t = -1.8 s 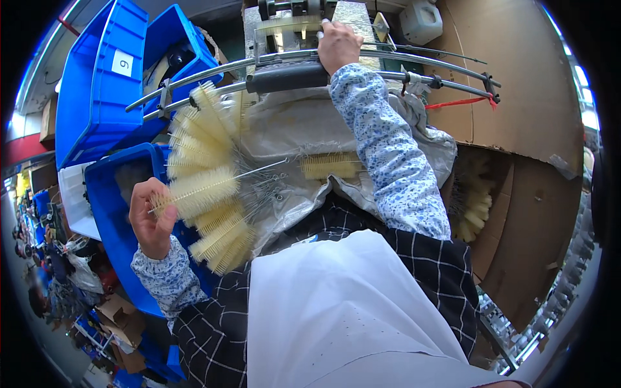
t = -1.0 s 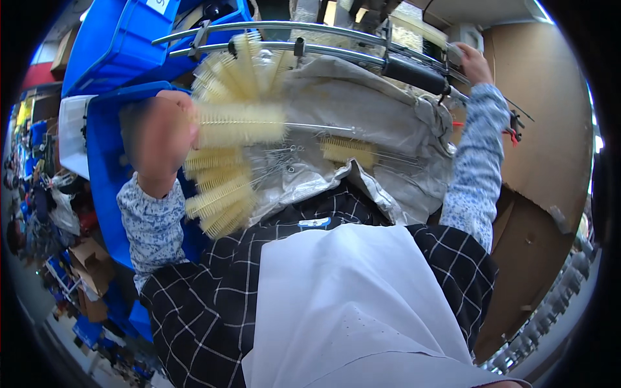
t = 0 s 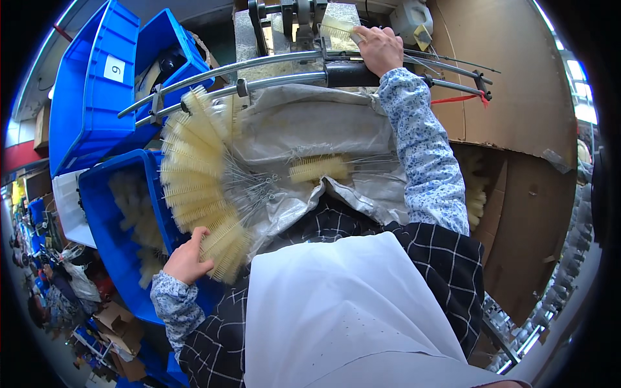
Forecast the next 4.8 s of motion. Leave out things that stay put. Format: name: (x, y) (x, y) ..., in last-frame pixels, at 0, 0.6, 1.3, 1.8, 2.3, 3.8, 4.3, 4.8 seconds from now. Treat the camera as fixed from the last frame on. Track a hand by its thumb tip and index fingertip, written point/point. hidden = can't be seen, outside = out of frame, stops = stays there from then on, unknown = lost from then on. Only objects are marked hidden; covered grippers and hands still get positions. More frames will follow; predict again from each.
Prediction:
yellow wire bottle brush: (347, 32) (348, 31) (345, 25) (352, 25) (291, 27) (323, 160) stops
yellow wire bottle brush: (223, 236) (222, 213) (218, 209) (213, 203) (215, 204) (308, 66) (349, 32) (345, 23)
sliding carriage with black grip: (355, 75) (355, 75) (355, 75) (350, 76) (281, 79) (360, 74) stops
left hand: (211, 262)/(204, 234) (192, 244)/(188, 231) (188, 240)/(182, 228) (179, 235)/(171, 225) (184, 237)/(178, 226) (198, 186)/(182, 155) (189, 206)/(180, 192) (182, 215)/(173, 196)
right hand: (361, 39)/(356, 30) (355, 38)/(355, 30) (358, 30)/(345, 20) (373, 39)/(376, 26) (320, 38)/(320, 31) (338, 82)/(325, 70) (362, 39)/(357, 30) (360, 30)/(347, 20)

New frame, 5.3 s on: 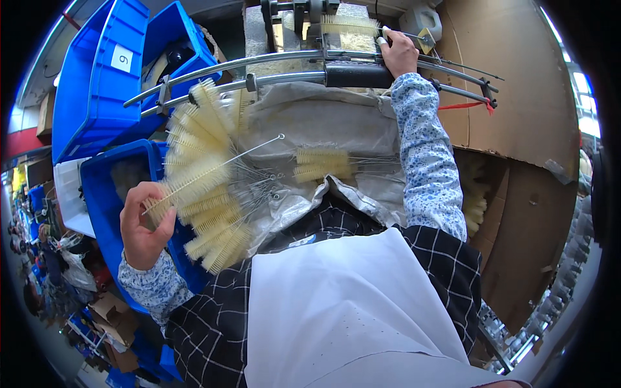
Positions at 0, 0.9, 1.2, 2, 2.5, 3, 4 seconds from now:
yellow wire bottle brush: (357, 26) (347, 24) (375, 26) (328, 142) stops
yellow wire bottle brush: (202, 177) (208, 168) (215, 159) (360, 43) (358, 33) (361, 26) (303, 25)
yellow wire bottle brush: hidden hidden hidden hidden (208, 200) (214, 199) (211, 174)
sliding carriage with black grip: (357, 76) (341, 73) (373, 73) (367, 76) (367, 76) (367, 76) (293, 76)
left hand: (170, 212)/(157, 194) (170, 209)/(165, 193) (178, 196)/(173, 178) (201, 204)/(194, 180) (193, 218)/(186, 198) (204, 214)/(199, 195) (169, 191)/(164, 169)
right hand: (382, 40)/(385, 29) (368, 38)/(368, 32) (406, 32)/(405, 25) (374, 63)/(366, 48) (371, 40)/(365, 32) (379, 35)/(382, 19) (335, 38)/(334, 30)

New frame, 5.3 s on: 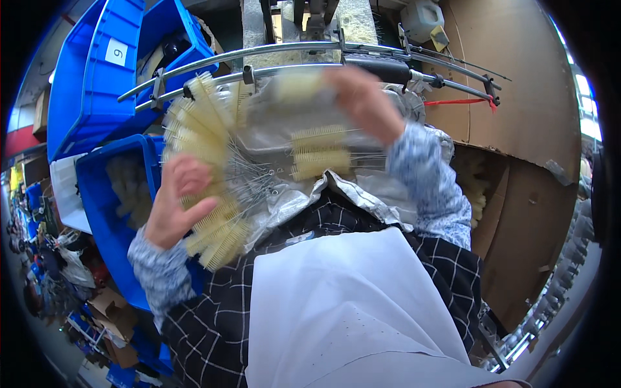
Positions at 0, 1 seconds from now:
yellow wire bottle brush: (309, 85) (355, 18)
left hand: (217, 207)/(203, 170) (186, 224)/(179, 206)
right hand: (339, 92)/(327, 79) (368, 22)/(361, 10)

